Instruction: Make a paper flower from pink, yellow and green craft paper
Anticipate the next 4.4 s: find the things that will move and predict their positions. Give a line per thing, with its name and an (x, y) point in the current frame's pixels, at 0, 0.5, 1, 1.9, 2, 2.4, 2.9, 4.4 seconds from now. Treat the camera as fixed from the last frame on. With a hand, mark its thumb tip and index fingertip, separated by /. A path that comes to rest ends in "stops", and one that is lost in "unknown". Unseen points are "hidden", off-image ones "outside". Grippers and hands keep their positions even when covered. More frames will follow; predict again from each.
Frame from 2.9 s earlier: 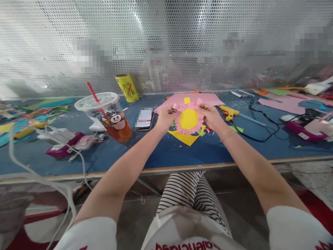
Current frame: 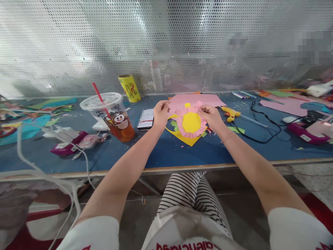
pink and yellow paper flower: (191, 122) (192, 119) (192, 119) (185, 106) (185, 106) (187, 105) (187, 108) (191, 116)
left hand: (168, 103)/(171, 103) (173, 113)/(173, 108) (170, 102)/(175, 107) (183, 116)/(186, 116) (184, 117)/(186, 117) (185, 119)/(189, 119) (186, 119)/(189, 118) (187, 116)/(188, 112)
right hand: (197, 112)/(199, 112) (199, 110)/(202, 109) (199, 110)/(202, 111) (197, 118)/(195, 107) (195, 121)/(191, 110) (197, 118)/(191, 116) (199, 113)/(193, 111) (196, 116)/(193, 106)

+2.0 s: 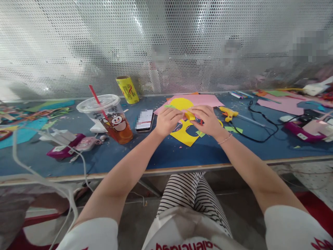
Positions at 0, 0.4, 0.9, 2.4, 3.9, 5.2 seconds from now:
pink and yellow paper flower: (183, 107) (184, 106) (184, 109) (188, 117) (190, 126) (189, 127)
left hand: (181, 118)/(184, 118) (183, 120)/(186, 119) (184, 119)/(187, 119) (185, 117)/(186, 112) (186, 120)/(184, 112) (186, 123)/(189, 110)
right hand: (193, 122)/(188, 111) (194, 119)/(189, 116) (196, 114)/(191, 112) (193, 117)/(190, 107) (193, 115)/(195, 109) (191, 116)/(195, 115)

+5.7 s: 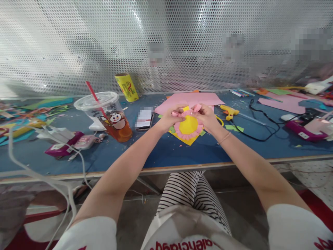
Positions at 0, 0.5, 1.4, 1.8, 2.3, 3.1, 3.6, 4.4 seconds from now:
left hand: (186, 120)/(188, 107) (182, 113)/(186, 108) (181, 112)/(182, 112) (180, 112)/(182, 112) (181, 112)/(183, 111) (181, 111)/(185, 109) (183, 113)/(184, 110) (183, 114)/(182, 107)
right hand: (191, 114)/(196, 114) (192, 114)/(196, 114) (191, 115)/(195, 116) (191, 115)/(195, 116) (190, 116)/(195, 116) (189, 116)/(192, 114) (189, 116)/(192, 113) (196, 108)/(199, 108)

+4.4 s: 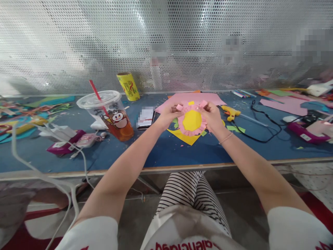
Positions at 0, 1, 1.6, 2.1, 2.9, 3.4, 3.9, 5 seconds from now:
pink and yellow paper flower: (192, 120) (185, 120) (185, 119) (185, 119) (185, 119) (181, 116) (184, 116) (183, 120)
yellow hot glue gun: (231, 112) (231, 112) (231, 112) (231, 112) (230, 111) (229, 112) (218, 100) (192, 114)
yellow paper sheet with round cutouts: (187, 139) (187, 139) (187, 139) (187, 139) (186, 135) (179, 133) stops
left hand: (185, 114)/(184, 107) (178, 127)/(182, 128) (184, 129)/(185, 126) (182, 130)/(182, 131) (181, 126)/(183, 126) (173, 123)/(177, 121) (173, 123)/(181, 116) (178, 121)/(178, 122)
right hand: (198, 108)/(201, 108) (196, 124)/(191, 123) (195, 127)/(189, 127) (193, 128)/(187, 127) (228, 114)/(237, 110) (227, 115)/(232, 118) (217, 106)/(220, 104) (200, 119)/(200, 113)

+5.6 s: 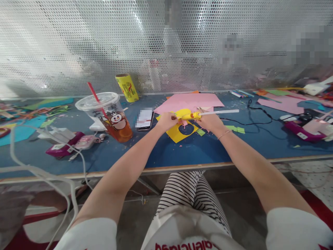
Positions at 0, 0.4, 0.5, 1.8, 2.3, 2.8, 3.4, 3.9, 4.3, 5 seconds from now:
yellow hot glue gun: (188, 115) (188, 115) (188, 115) (191, 115) (191, 115) (190, 115) (191, 114) (208, 105) (230, 102) (234, 108)
left hand: (178, 120)/(178, 122) (178, 120)/(177, 122) (178, 120)/(177, 122) (178, 127)/(180, 125) (176, 127)/(178, 127) (175, 128)/(179, 127) (175, 127)/(177, 127) (179, 126)/(180, 124) stops
right hand: (198, 119)/(196, 113) (198, 119)/(197, 115) (198, 119)/(197, 115) (199, 118)/(198, 113) (197, 119)/(197, 113) (197, 119)/(196, 114) (198, 118)/(197, 112) (208, 111)/(212, 105) (228, 107)/(230, 105) unknown

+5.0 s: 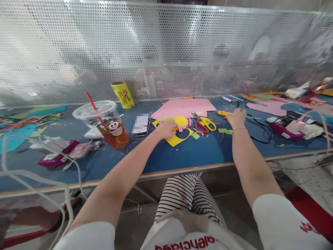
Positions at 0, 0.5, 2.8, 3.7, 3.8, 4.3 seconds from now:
pink and yellow paper flower: (180, 122) (178, 121) (177, 113) (166, 101) (172, 106) (184, 117)
left hand: (174, 131)/(177, 129) (170, 127)/(173, 124) (173, 118)/(169, 116) (162, 109)/(158, 112) (167, 112)/(162, 112) (178, 121)/(174, 120)

